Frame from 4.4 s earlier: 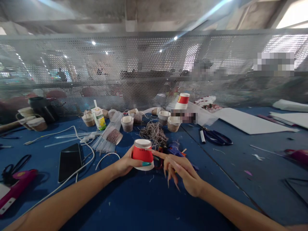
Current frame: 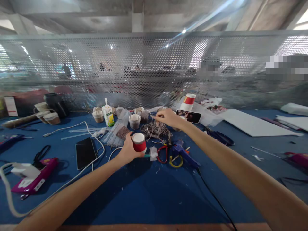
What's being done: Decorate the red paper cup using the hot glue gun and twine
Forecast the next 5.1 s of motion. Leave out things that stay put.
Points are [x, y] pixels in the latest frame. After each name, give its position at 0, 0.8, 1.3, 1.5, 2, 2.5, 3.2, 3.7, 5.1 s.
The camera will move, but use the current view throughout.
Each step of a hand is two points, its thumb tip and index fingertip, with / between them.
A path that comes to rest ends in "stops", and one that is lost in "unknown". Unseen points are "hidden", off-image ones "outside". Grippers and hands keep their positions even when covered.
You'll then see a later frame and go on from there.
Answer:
red and white paper cup: [139, 143] [142, 145] [142, 145] [142, 145] [142, 145] [142, 145] [142, 145] [142, 145] [148, 145]
tangled bundle of twine: [157, 132] [159, 132] [161, 128] stops
left hand: [145, 155]/[135, 134] [152, 126]/[154, 127] [145, 131]/[147, 132] [153, 140]/[156, 144] [155, 175]/[153, 174] [156, 122]/[152, 117] [163, 151]/[163, 153] [157, 161]/[161, 164] [150, 146]/[140, 133]
right hand: [154, 117]/[158, 124] [155, 124]/[154, 126] [158, 115]/[159, 117] [157, 111]/[157, 108] [157, 108]/[157, 104] [156, 112]/[157, 116] [158, 114]/[159, 116] [155, 114]/[155, 111] [173, 148]/[174, 145]

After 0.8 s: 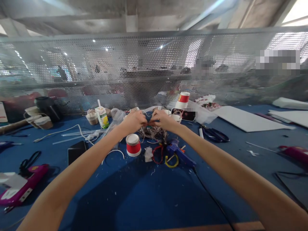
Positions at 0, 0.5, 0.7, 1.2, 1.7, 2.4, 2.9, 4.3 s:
red and white paper cup: [133, 146] [133, 146] [133, 146] [133, 146] [133, 146] [133, 146] [133, 146] [142, 145]
tangled bundle of twine: [154, 132] [155, 127] [156, 126] [156, 125] [155, 128] stops
left hand: [146, 125]/[147, 127] [137, 131]/[139, 131] [146, 139]/[148, 143] [149, 176]/[146, 175] [151, 121]/[146, 116] [157, 150]/[157, 153] [151, 161]/[156, 164] [144, 146]/[134, 133]
right hand: [149, 124]/[148, 125] [153, 115]/[154, 116] [152, 110]/[152, 107] [152, 107]/[152, 104] [150, 111]/[152, 115] [153, 113]/[154, 115] [150, 113]/[150, 111] [168, 147]/[169, 143]

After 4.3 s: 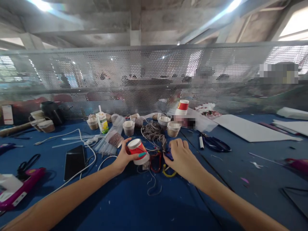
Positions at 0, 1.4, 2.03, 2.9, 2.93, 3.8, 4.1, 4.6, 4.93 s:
red and white paper cup: [138, 151] [139, 158] [138, 159] [136, 151] [137, 151] [136, 151] [136, 152] [138, 153] [138, 153]
blue hot glue gun: [169, 155] [169, 155] [169, 155] [169, 155] [169, 155] [161, 152] [165, 148] [166, 146] [166, 155]
left hand: [141, 153]/[132, 139] [141, 163]/[141, 147] [142, 168]/[139, 143] [139, 152]/[137, 144] [139, 152]/[137, 144] [138, 152]/[139, 145] [137, 153]/[138, 147] [140, 160]/[140, 147] [141, 160]/[141, 148]
right hand: [165, 155]/[166, 151] [167, 157]/[164, 161] [158, 163]/[155, 172] [170, 163]/[175, 161] [170, 163]/[174, 160] [164, 155]/[166, 145] [160, 152]/[164, 152] [163, 148]/[161, 156] [158, 158]/[162, 161]

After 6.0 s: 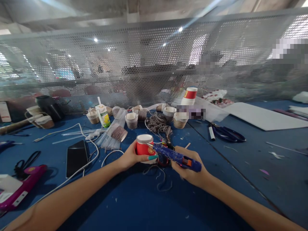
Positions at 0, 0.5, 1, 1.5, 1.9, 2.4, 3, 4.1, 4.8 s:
blue hot glue gun: [178, 157] [178, 156] [179, 155] [178, 155] [179, 155] [180, 155] [179, 155] [177, 144] [181, 148]
left hand: [151, 158]/[148, 142] [149, 158]/[147, 142] [148, 158]/[146, 141] [147, 157]/[148, 142] [148, 160]/[149, 145] [146, 157]/[148, 144] [147, 158]/[149, 145] [147, 153]/[146, 141] [150, 159]/[144, 140]
right hand: [173, 157]/[180, 164] [173, 157]/[180, 164] [173, 157]/[179, 163] [173, 158]/[179, 163] [174, 158]/[179, 163] [173, 157]/[180, 163] [174, 158]/[179, 164] [173, 151]/[183, 148] [173, 170]/[169, 160]

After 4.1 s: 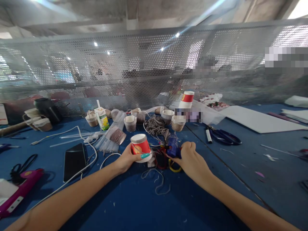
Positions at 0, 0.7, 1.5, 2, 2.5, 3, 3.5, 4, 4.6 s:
red and white paper cup: [141, 148] [143, 147] [144, 148] [149, 151] [149, 153] [149, 153] [149, 152] [146, 149] [148, 151]
left hand: [145, 156]/[144, 144] [149, 162]/[142, 142] [151, 163]/[143, 143] [155, 163]/[149, 145] [156, 167]/[150, 148] [156, 166]/[149, 146] [156, 166]/[148, 148] [153, 162]/[147, 144] [151, 167]/[149, 146]
right hand: [171, 153]/[180, 151] [170, 172]/[167, 162] [165, 157]/[163, 161] [177, 149]/[173, 150] [167, 163]/[162, 164] [186, 143]/[181, 151] [166, 164]/[160, 165] [181, 145]/[177, 155] [179, 151]/[172, 162]

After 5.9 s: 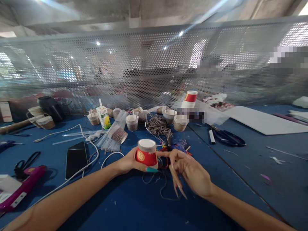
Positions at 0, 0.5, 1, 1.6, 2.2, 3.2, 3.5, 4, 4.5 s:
red and white paper cup: [147, 154] [147, 152] [144, 152] stops
blue hot glue gun: [181, 147] hidden hidden [180, 151] [177, 146] [171, 166] [171, 166] [173, 165] [175, 164]
left hand: [151, 171]/[155, 154] [147, 164]/[153, 148] [147, 162]/[151, 148] [144, 156]/[148, 147] [145, 153]/[148, 144] [152, 167]/[150, 146] [153, 167]/[149, 146] [150, 165]/[148, 145] [149, 162]/[148, 145]
right hand: [183, 151]/[175, 164] [191, 144]/[185, 152] [182, 150]/[177, 153] [179, 156]/[188, 153] [175, 151]/[173, 149] [171, 168]/[173, 171] [171, 167]/[175, 172] [173, 165]/[177, 172] [174, 164]/[177, 172]

